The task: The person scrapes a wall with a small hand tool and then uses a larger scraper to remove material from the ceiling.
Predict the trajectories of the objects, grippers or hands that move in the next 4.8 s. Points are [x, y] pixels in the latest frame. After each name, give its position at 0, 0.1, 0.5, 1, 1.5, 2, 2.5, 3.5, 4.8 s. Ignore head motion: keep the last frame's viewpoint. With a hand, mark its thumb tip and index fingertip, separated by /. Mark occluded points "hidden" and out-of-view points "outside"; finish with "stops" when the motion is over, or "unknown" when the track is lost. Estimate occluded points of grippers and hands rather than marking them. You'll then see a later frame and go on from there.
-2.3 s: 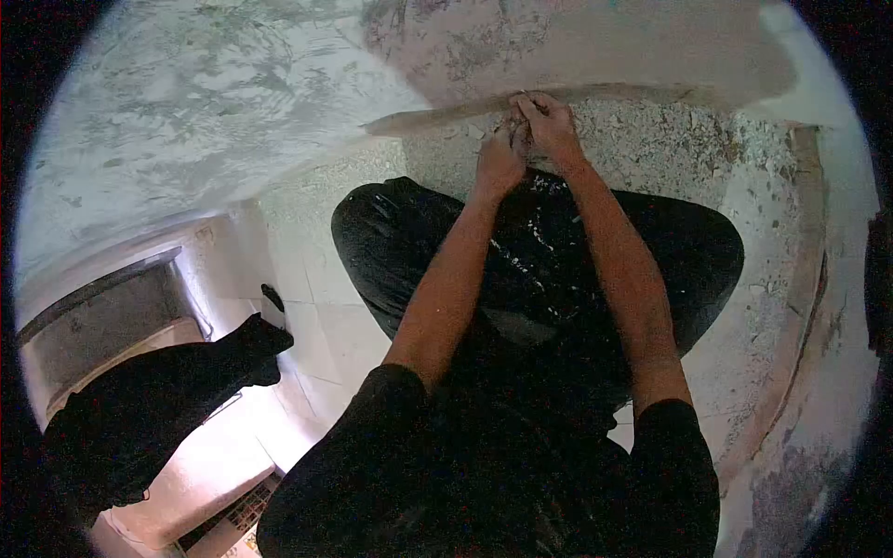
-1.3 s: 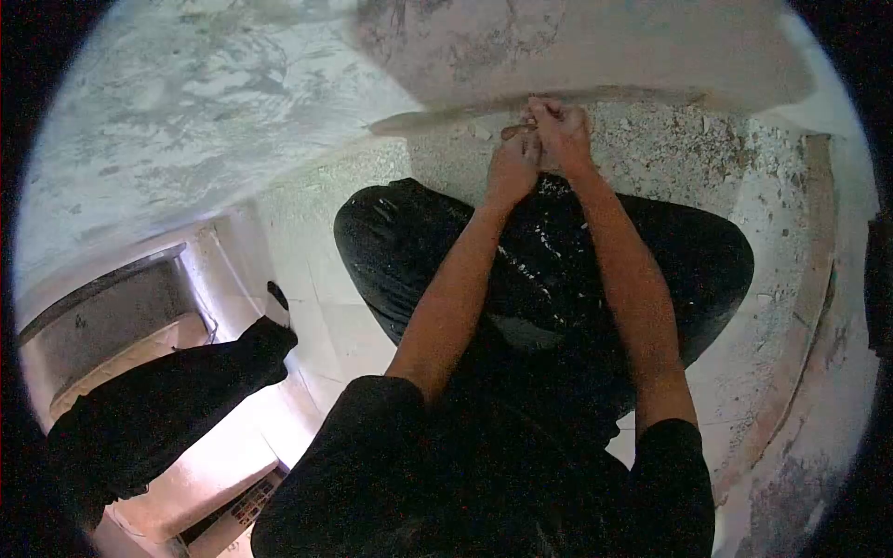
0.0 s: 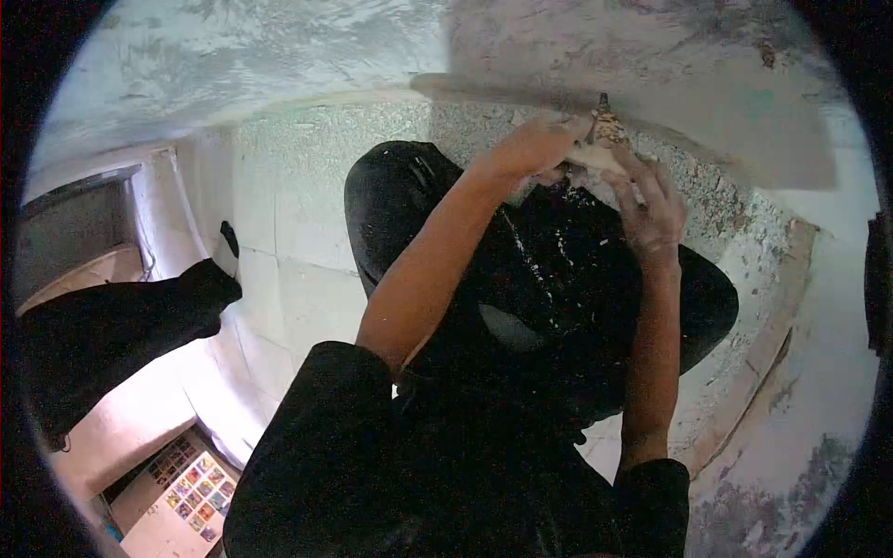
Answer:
flat metal scraper blade crusted with plaster: [601, 139] [612, 137] [625, 98] [627, 81] [615, 85] [611, 82] [628, 94] [607, 129] [604, 112]
left hand: [586, 115]/[587, 141] [596, 131]/[586, 149] [587, 98]/[596, 76] [586, 84]/[570, 76] [580, 84]/[563, 83] [582, 94]/[564, 80] [606, 103]/[591, 89] [580, 155]/[577, 150] [573, 145]/[568, 145]
right hand: [608, 176]/[622, 149] [626, 168]/[638, 147] [653, 116]/[650, 95] [622, 87]/[609, 66] [627, 103]/[606, 83] [633, 108]/[616, 87] [633, 125]/[617, 91] [630, 166]/[619, 123] [623, 152]/[609, 112]

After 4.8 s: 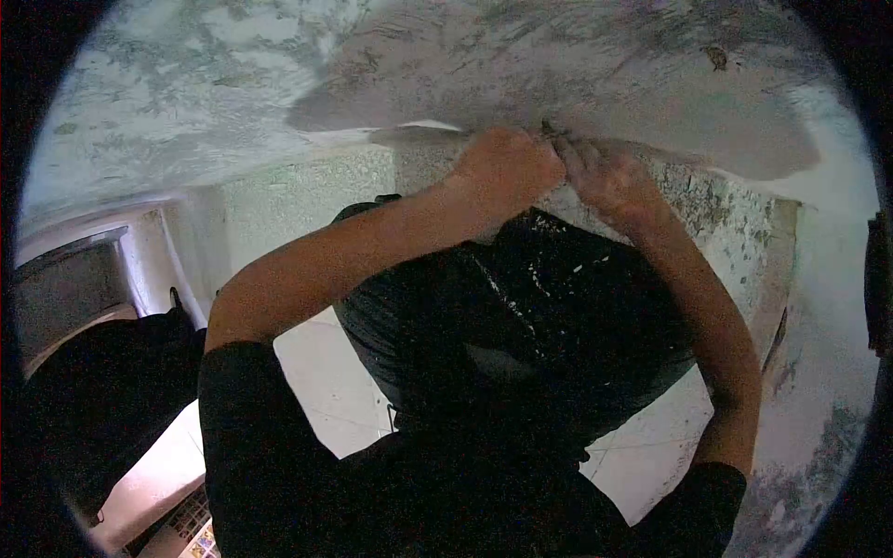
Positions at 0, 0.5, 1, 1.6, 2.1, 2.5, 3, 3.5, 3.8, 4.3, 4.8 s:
left hand: [526, 187]/[521, 188] [528, 177]/[528, 166] [528, 171]/[529, 165] [518, 168]/[514, 162] [508, 171]/[509, 166] [531, 167]/[528, 154] [545, 185]/[543, 177] [536, 174]/[544, 142] [545, 172]/[553, 139] [545, 172]/[550, 140] [533, 180]/[544, 154]
right hand: [581, 180]/[562, 143] [579, 195]/[572, 172] [581, 172]/[564, 136] [571, 181]/[560, 143] [561, 177]/[553, 144] [582, 179]/[574, 138] [589, 194]/[580, 150] [593, 187]/[577, 143] [598, 192]/[584, 145] [588, 185]/[581, 144] [580, 190]/[570, 150]

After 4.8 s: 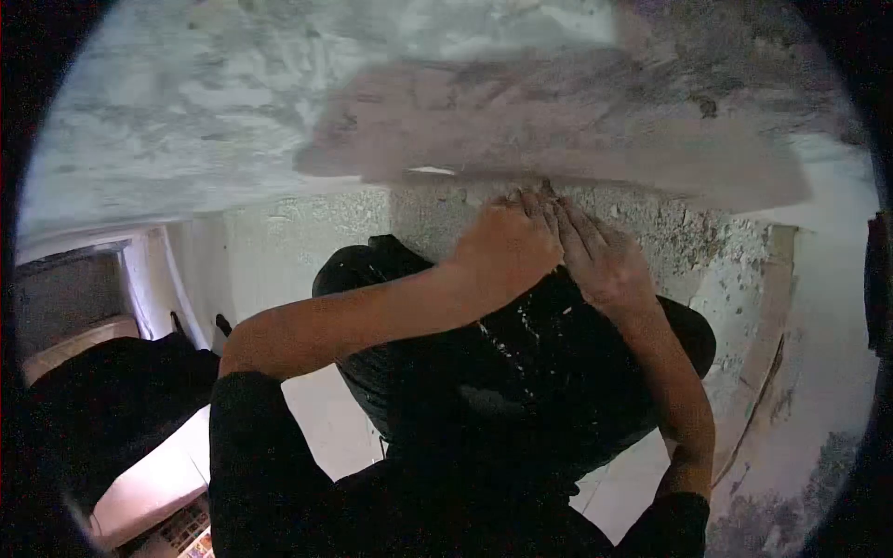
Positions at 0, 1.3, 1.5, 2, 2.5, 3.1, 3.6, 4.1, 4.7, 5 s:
flat metal scraper blade crusted with plaster: [550, 201] [553, 189] [552, 187] [549, 190] [535, 182] [527, 184] stops
left hand: [526, 233]/[537, 205] [530, 228]/[539, 194] [533, 215]/[543, 184] [529, 212]/[532, 194] [514, 227]/[529, 191] [504, 220]/[503, 205] [503, 217]/[506, 204] [502, 215]/[510, 189] [493, 219]/[500, 201] [503, 213]/[512, 189]
right hand: [571, 241]/[562, 203] [580, 230]/[570, 195] [575, 227]/[564, 192] [572, 229]/[560, 191] [557, 228]/[552, 191] [556, 228]/[539, 191] [552, 221]/[540, 185] [547, 217]/[541, 190] [535, 229]/[529, 195] [551, 227]/[534, 190]

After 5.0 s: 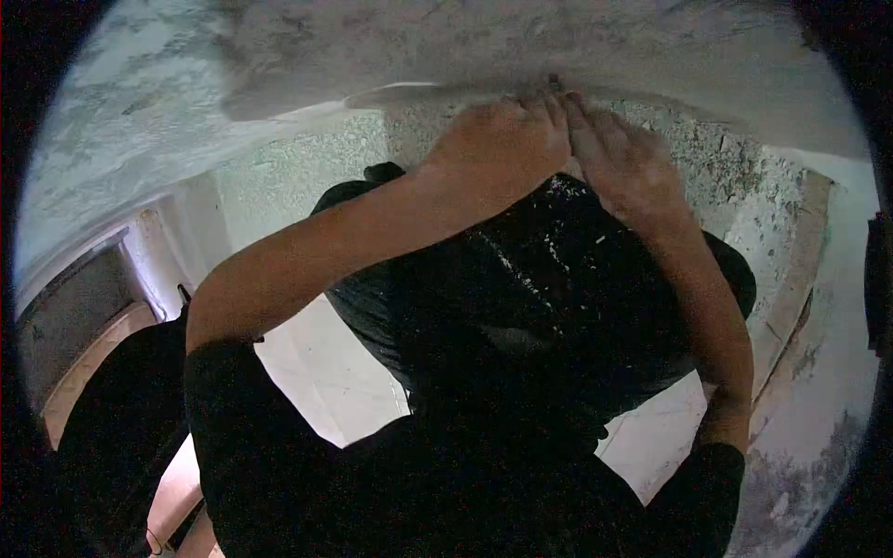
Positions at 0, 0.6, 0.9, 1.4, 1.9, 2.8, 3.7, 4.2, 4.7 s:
flat metal scraper blade crusted with plaster: [557, 100] [554, 97] [553, 95] [561, 98] [576, 98] [566, 100] [558, 110] [551, 97] [536, 97]
left hand: [526, 129]/[536, 99] [522, 132]/[535, 99] [519, 137]/[527, 103] [532, 130]/[538, 102] [549, 129]/[550, 109] [539, 131]/[540, 113] [526, 146]/[527, 128] [521, 131]/[519, 110] [508, 141]/[512, 114]
right hand: [586, 146]/[565, 101] [578, 147]/[567, 106] [582, 142]/[567, 105] [584, 143]/[574, 97] [603, 154]/[588, 109] [591, 146]/[578, 103] [586, 166]/[571, 118] [585, 152]/[567, 100] [563, 137]/[545, 96]

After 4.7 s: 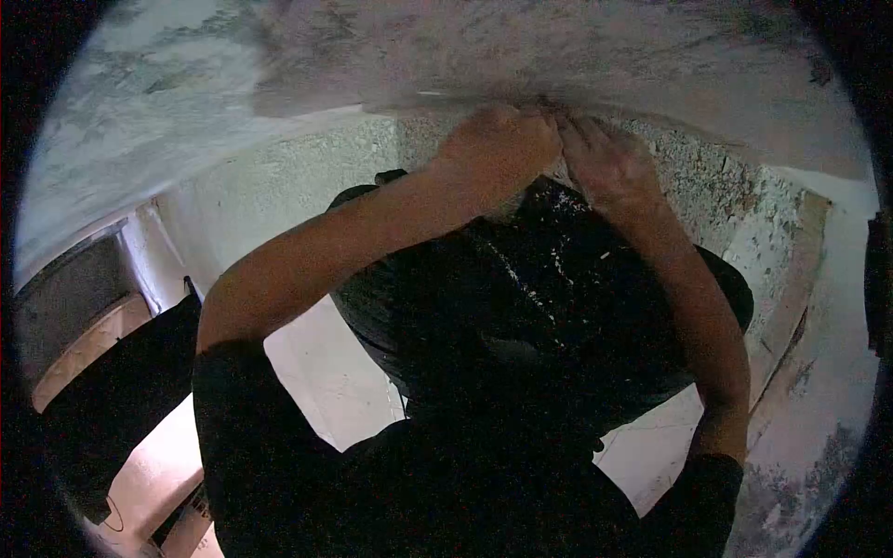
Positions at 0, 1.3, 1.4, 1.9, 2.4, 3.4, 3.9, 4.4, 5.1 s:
flat metal scraper blade crusted with plaster: [551, 114] [573, 109] [559, 113] [561, 111] [562, 106] [536, 135] [608, 255] [581, 158] [594, 126]
left hand: [522, 157]/[527, 131] [538, 144]/[543, 117] [536, 152]/[539, 121] [530, 149]/[538, 112] [532, 147]/[533, 115] [510, 170]/[511, 152] [604, 273]/[571, 256] [572, 169]/[559, 157] [552, 154]/[542, 148]
right hand: [575, 155]/[560, 114] [601, 169]/[587, 121] [592, 153]/[574, 117] [594, 152]/[577, 109] [584, 161]/[571, 118] [558, 168]/[544, 134] [610, 290]/[614, 259] [600, 164]/[594, 172] [610, 145]/[599, 148]

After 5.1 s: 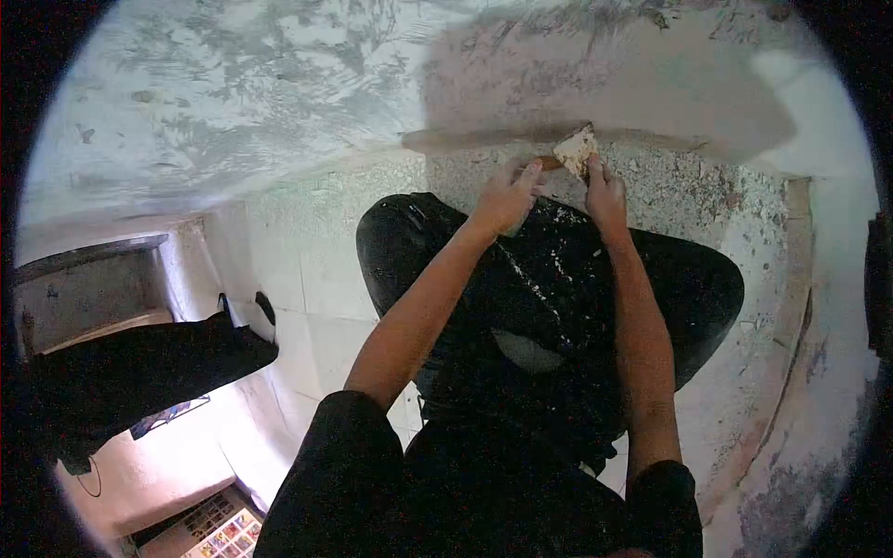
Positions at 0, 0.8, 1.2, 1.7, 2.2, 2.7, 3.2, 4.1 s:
flat metal scraper blade crusted with plaster: [578, 151] [566, 163] [545, 200] [551, 148] [541, 148] [548, 151] [549, 146] [594, 149]
left hand: [538, 165]/[535, 168] [532, 165]/[529, 169] [545, 191]/[537, 163] [540, 157]/[531, 144] [524, 160]/[526, 139] [540, 162]/[539, 145] [541, 161]/[538, 149] [586, 157]/[579, 147]
right hand: [590, 161]/[586, 170] [597, 167]/[590, 173] [560, 187]/[575, 180] [559, 147]/[532, 144] [530, 156]/[535, 143] [550, 145]/[533, 148] [549, 144]/[539, 145] [604, 143]/[574, 148]

